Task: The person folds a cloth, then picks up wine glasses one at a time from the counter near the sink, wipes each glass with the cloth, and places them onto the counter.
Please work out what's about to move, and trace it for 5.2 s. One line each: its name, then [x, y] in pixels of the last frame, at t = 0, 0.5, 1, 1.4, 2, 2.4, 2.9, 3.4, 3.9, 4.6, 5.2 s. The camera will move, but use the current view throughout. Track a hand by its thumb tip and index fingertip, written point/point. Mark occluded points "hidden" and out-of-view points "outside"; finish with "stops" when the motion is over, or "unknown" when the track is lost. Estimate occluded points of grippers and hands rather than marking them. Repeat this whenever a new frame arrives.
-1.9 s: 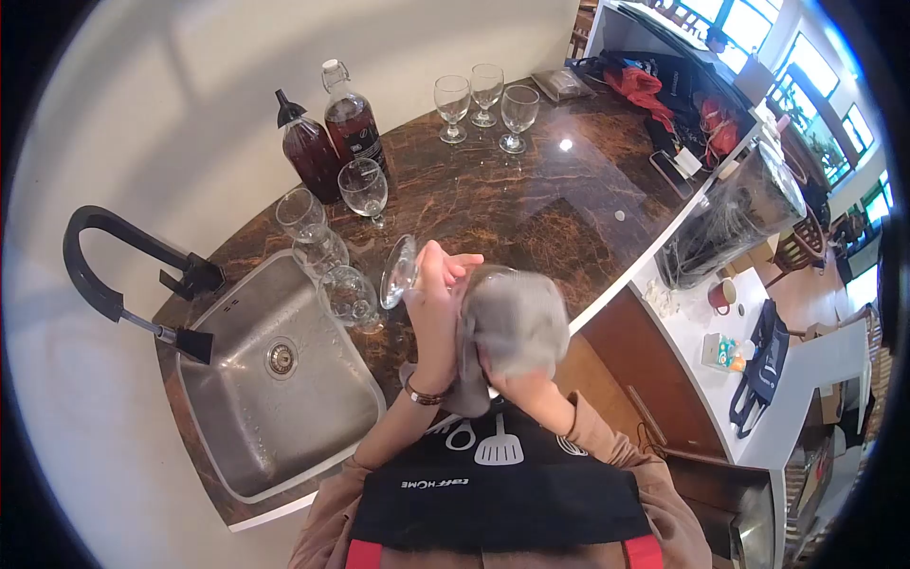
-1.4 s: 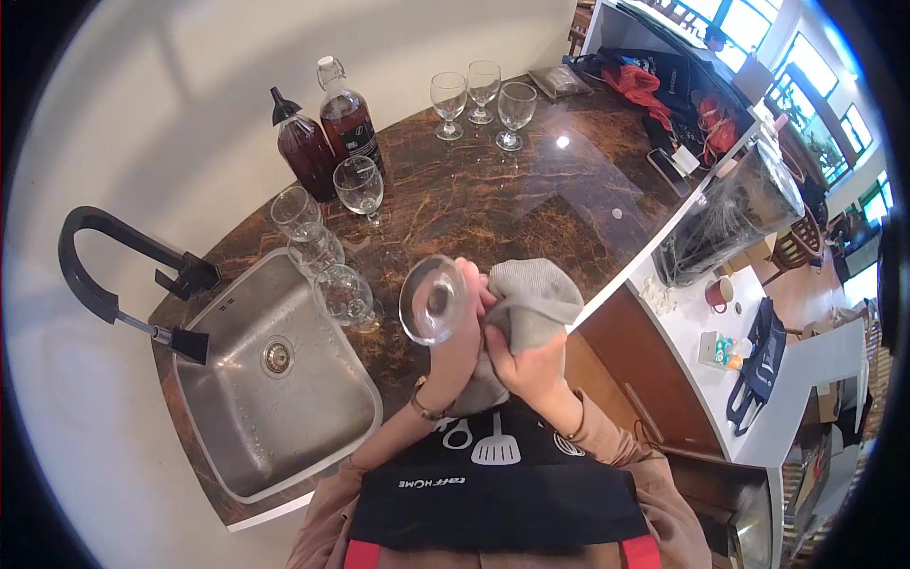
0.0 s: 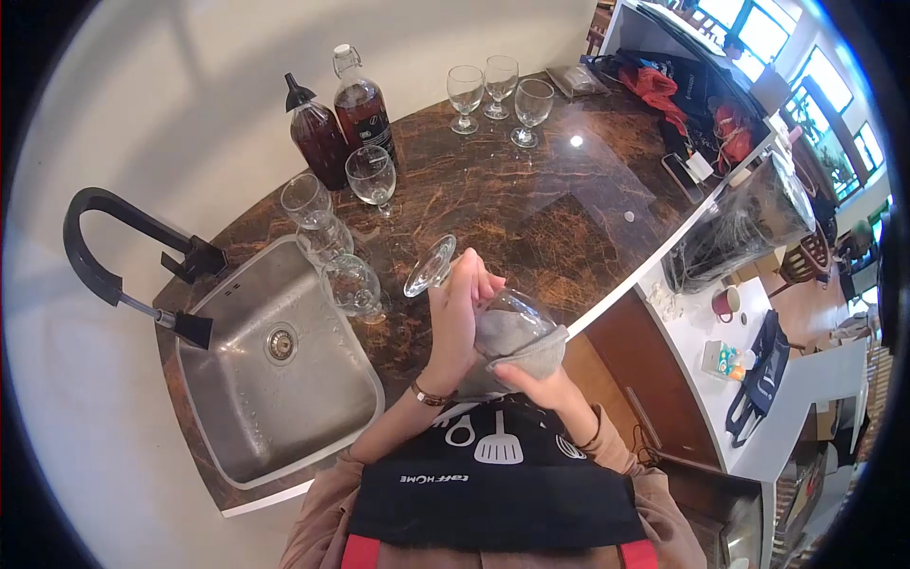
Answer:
grey cloth: [520, 350] [516, 349] [565, 269] [569, 170] [518, 157] [515, 158] [578, 133] [578, 263] [517, 310] [495, 352] [496, 318]
clear wine glass: [498, 310] [494, 298] [537, 225] [516, 144] [488, 132] stops
clear wine glass: [354, 286] [354, 286] [354, 286] [354, 286] [354, 286] [354, 286] [354, 286] [351, 290] [417, 324] [426, 343] [445, 305]
left hand: [469, 249]/[474, 288] [463, 242]/[463, 277] [526, 289]/[522, 264] [521, 339]/[526, 316] [438, 351]/[450, 337] [414, 345]/[426, 334] [361, 322]/[325, 305] [383, 295]/[332, 280] [425, 353]/[392, 289] [433, 389]/[440, 311] [456, 328]/[429, 278]
right hand: [495, 368]/[496, 325] [507, 351]/[501, 328] [571, 214]/[567, 222] [507, 132]/[536, 131] [472, 120]/[489, 107] [470, 99]/[493, 102] [655, 109]/[628, 95] [564, 244]/[576, 224] [474, 296]/[482, 289] [479, 379]/[466, 331] [429, 332]/[438, 282]

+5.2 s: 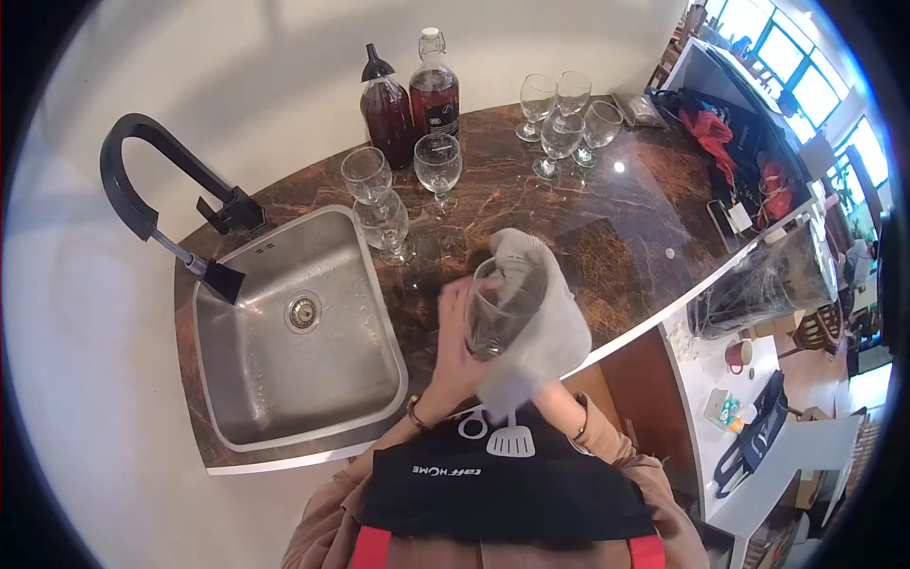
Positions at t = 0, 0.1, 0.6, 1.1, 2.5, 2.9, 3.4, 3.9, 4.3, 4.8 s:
grey cloth: [547, 327] [525, 355] [537, 356] [536, 362] [488, 343] [560, 304] [557, 302] [436, 367] [459, 351] [510, 344]
clear wine glass: [500, 306] [503, 301] [499, 324] [495, 341] [346, 313] [326, 369] [343, 364] [383, 328] [370, 317] [444, 347]
left hand: [512, 330]/[493, 277] [514, 335]/[483, 266] [511, 345]/[512, 266] [481, 339]/[513, 272] [370, 323]/[310, 275] [306, 354]/[332, 336] [297, 355]/[334, 331] [346, 323]/[396, 306] [334, 313]/[377, 288] [469, 362]/[466, 309]
right hand: [480, 330]/[496, 282] [486, 331]/[505, 282] [493, 343]/[504, 288] [484, 360]/[487, 296] [527, 349]/[518, 345] [659, 284]/[622, 266] [623, 313]/[622, 287] [412, 381]/[399, 335] [444, 368]/[441, 320] [527, 367]/[505, 319]

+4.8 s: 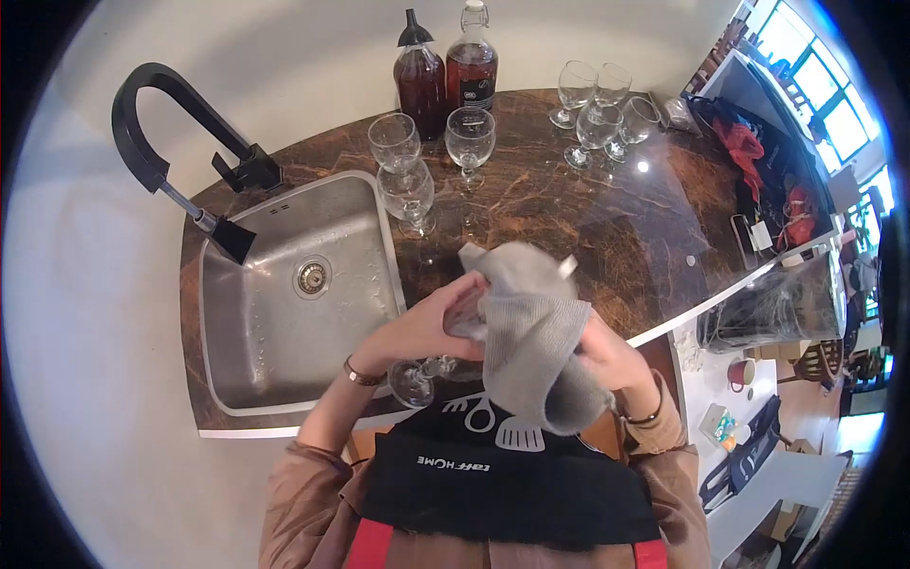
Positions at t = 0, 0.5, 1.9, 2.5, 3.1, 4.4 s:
grey cloth: [533, 334] [533, 329] [499, 355] [490, 368] [481, 353] [487, 358]
clear wine glass: [462, 330] [488, 360] [486, 293] [472, 311] [470, 299] [464, 281]
left hand: [488, 349]/[490, 292] [509, 408]/[526, 335] [488, 261]/[490, 253] [435, 246]/[453, 275] [434, 227]/[446, 262] [411, 231]/[427, 262]
right hand: [549, 361]/[531, 308] [525, 435]/[492, 391] [509, 383]/[491, 317] [502, 381]/[481, 329] [502, 359]/[477, 311] [490, 360]/[478, 327]

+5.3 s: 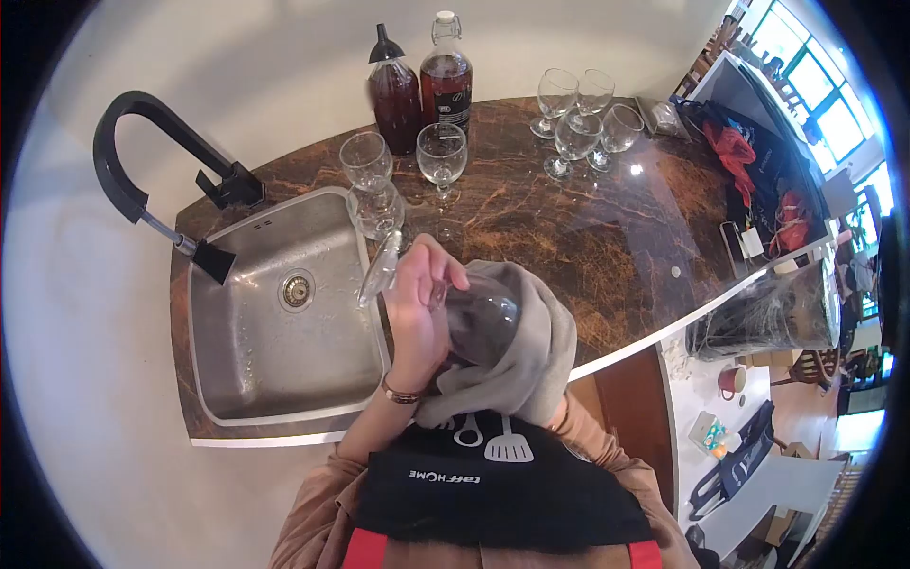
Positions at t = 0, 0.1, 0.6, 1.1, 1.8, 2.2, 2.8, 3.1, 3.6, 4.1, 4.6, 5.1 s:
grey cloth: [526, 356] [535, 364] [629, 327] [654, 260] [630, 236] [638, 235] [687, 226] [667, 253] [598, 271] [574, 297] [545, 341] [508, 339]
clear wine glass: [466, 306] [489, 296] [593, 287] [659, 221] [640, 183] [639, 164] stops
clear wine glass: [377, 211] [377, 211] [377, 211] [377, 211] [377, 211] [377, 211] [377, 211] [377, 211] [377, 211] [377, 211] [376, 213] [408, 284]
left hand: [422, 247]/[428, 286] [418, 242]/[426, 280] [608, 349]/[605, 340] [569, 241]/[552, 225] [798, 376]/[760, 344] [799, 400]/[765, 347] [778, 450]/[760, 404] [761, 496]/[749, 449] [479, 302]/[473, 291] [406, 244]/[350, 217] [406, 223]/[355, 201] [432, 315]/[398, 242]
right hand: [480, 351]/[506, 280] [482, 359]/[517, 277] [634, 260]/[579, 262] [675, 200]/[669, 197] [630, 173]/[625, 158] [661, 171]/[656, 174] [761, 230]/[735, 200] [694, 249]/[657, 220] [623, 277]/[600, 247] [607, 296]/[590, 265] [592, 348]/[582, 319] [492, 353]/[501, 311]

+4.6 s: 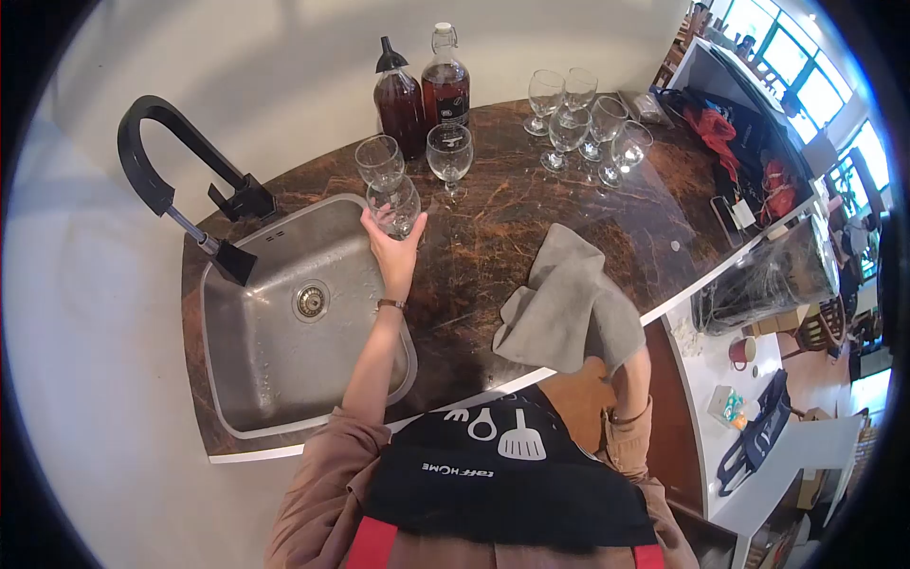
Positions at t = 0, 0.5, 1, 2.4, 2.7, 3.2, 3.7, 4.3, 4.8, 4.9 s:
grey cloth: [566, 306] [533, 304] [514, 362] [568, 346] [548, 367] [536, 344] [523, 357] [513, 360] [498, 343] [517, 316]
clear wine glass: [394, 208] [437, 258] [471, 316] [490, 326] [497, 340] [504, 310] [500, 301] [484, 315] [472, 297] [465, 293]
left hand: [423, 214]/[374, 197] [463, 283]/[425, 222] [486, 371]/[496, 271] [481, 362]/[501, 276] [467, 371]/[528, 290] [477, 317]/[540, 288] [499, 265]/[490, 245] [457, 248]/[450, 280] [449, 249]/[450, 276] [463, 261]/[463, 290]
right hand: [611, 304]/[596, 282] [520, 318]/[524, 280] [485, 361]/[471, 317] [554, 393]/[537, 329] [510, 416]/[479, 352] [512, 369]/[488, 314] [486, 375]/[493, 316] [527, 348]/[501, 307] [479, 376]/[469, 339] [492, 334]/[492, 305]

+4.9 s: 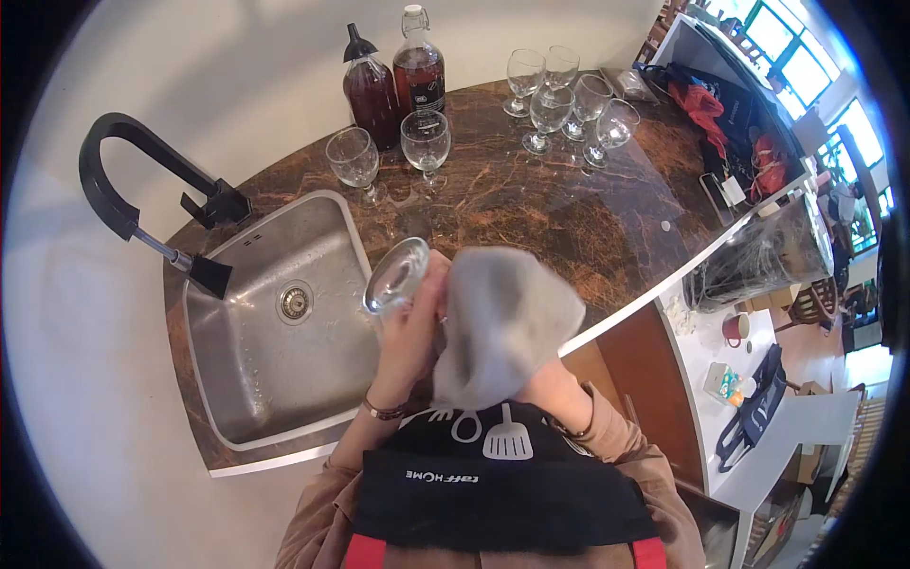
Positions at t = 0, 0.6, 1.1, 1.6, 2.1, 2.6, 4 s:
grey cloth: [505, 320] [518, 328] [552, 266] [489, 332] [536, 280] [571, 310] [514, 363]
clear wine glass: [448, 299] [488, 298] [516, 297] [486, 284] [484, 282] [465, 265] [484, 328]
left hand: [443, 265]/[446, 295] [408, 291]/[428, 315] [441, 301]/[421, 273] [491, 340]/[493, 332] [499, 334]/[506, 335] [480, 328]/[482, 326] [426, 307]/[425, 292]
right hand: [480, 341]/[477, 310] [550, 316]/[500, 284] [552, 290]/[519, 248] [481, 354]/[466, 301] [542, 276]/[500, 271] [647, 263]/[616, 247] [535, 369]/[510, 317]

